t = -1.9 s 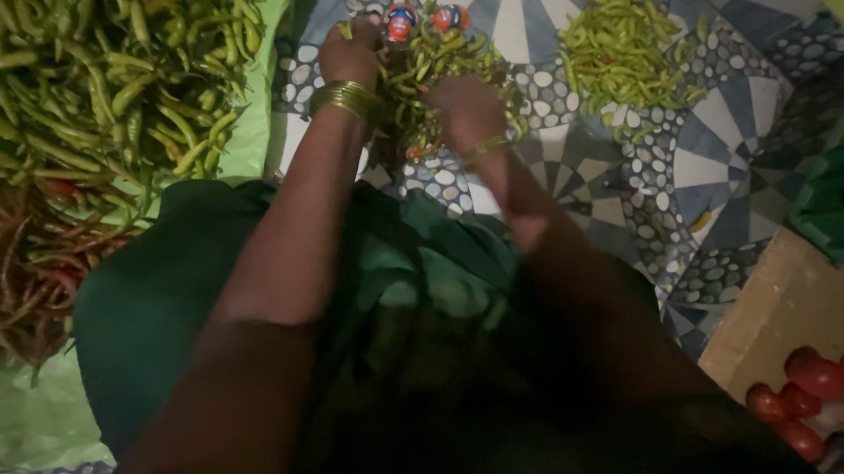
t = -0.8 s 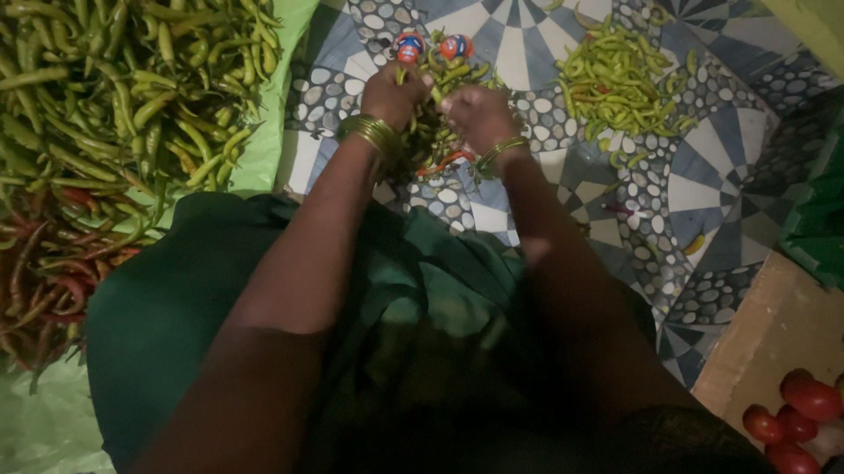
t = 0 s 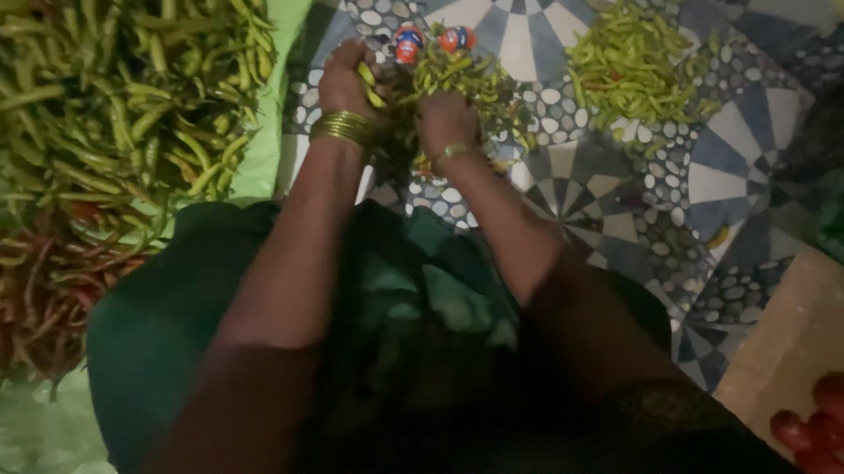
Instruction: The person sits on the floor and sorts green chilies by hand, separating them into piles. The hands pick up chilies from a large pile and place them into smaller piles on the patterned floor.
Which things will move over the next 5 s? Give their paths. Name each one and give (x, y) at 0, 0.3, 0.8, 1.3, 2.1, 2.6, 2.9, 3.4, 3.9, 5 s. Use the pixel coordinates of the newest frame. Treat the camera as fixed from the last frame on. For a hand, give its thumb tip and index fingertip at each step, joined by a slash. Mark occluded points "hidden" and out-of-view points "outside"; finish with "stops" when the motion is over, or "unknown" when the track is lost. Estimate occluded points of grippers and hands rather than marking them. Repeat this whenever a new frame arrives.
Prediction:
handful of green chilies: (368, 82) (382, 96) (417, 87) (422, 106) (417, 79) (404, 83) (371, 91) (388, 105) (412, 88) (408, 95)
left hand: (359, 43)/(360, 51) (384, 61)/(385, 57) (429, 92)/(429, 90) (427, 110)/(419, 107) (425, 79)/(422, 71) (402, 64)/(404, 61) (362, 51)/(369, 55) (384, 71)/(395, 74) (419, 76)/(419, 68) (410, 55)/(431, 68)
right hand: (423, 117)/(426, 111) (448, 101)/(445, 97) (442, 86)/(440, 75) (435, 86)/(438, 96) (437, 77)/(431, 80) (428, 58)/(431, 65) (437, 102)/(433, 97) (435, 86)/(437, 81) (442, 99)/(437, 99) (555, 27)/(539, 37)

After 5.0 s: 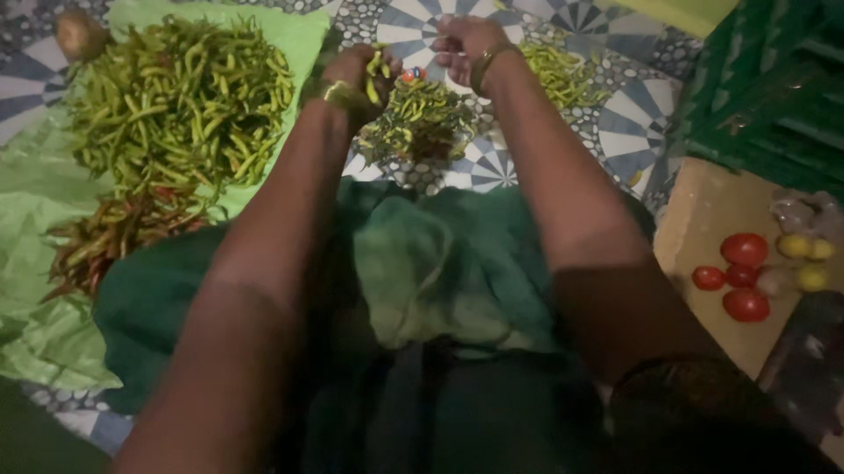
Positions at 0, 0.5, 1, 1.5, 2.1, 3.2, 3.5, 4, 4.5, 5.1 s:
left hand: (374, 49)/(386, 55) (489, 52)/(493, 61) (485, 84)/(485, 84) (449, 170)/(443, 169) (447, 95)/(443, 89) (457, 116)/(453, 107) (470, 103)/(463, 97) (452, 103)/(456, 101) (448, 93)/(448, 86) (449, 106)/(449, 96)
right hand: (450, 23)/(446, 33) (587, 66)/(583, 73) (583, 76)/(582, 76) (479, 85)/(475, 83) (473, 120)/(471, 121) (477, 119)/(481, 117) (489, 112)/(492, 116) (465, 93)/(466, 95) (484, 103)/(481, 108) (461, 89)/(461, 94)

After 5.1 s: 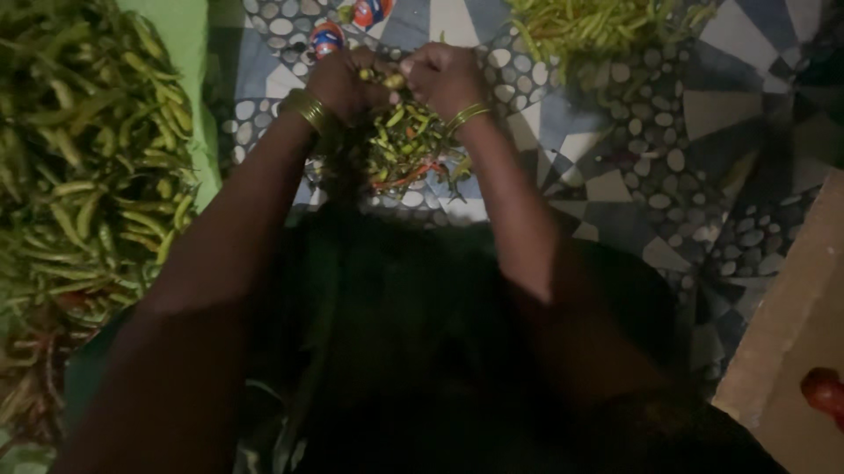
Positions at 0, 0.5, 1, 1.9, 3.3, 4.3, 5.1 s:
handful of green chilies: (382, 79) (364, 82) (359, 69) (350, 47) hidden (339, 102) (337, 106)
left hand: (393, 95)/(390, 74) (387, 81)/(386, 75) (317, 25)/(320, 41) (371, 45)/(367, 47) (345, 101)/(345, 90) (358, 97)/(357, 94) (355, 88)/(357, 88)
right hand: (407, 62)/(410, 67) (404, 54)/(402, 73) (438, 84)/(436, 86) (385, 76)/(391, 90) (415, 104)/(403, 96) (375, 113)/(383, 116) (365, 101)/(361, 88)

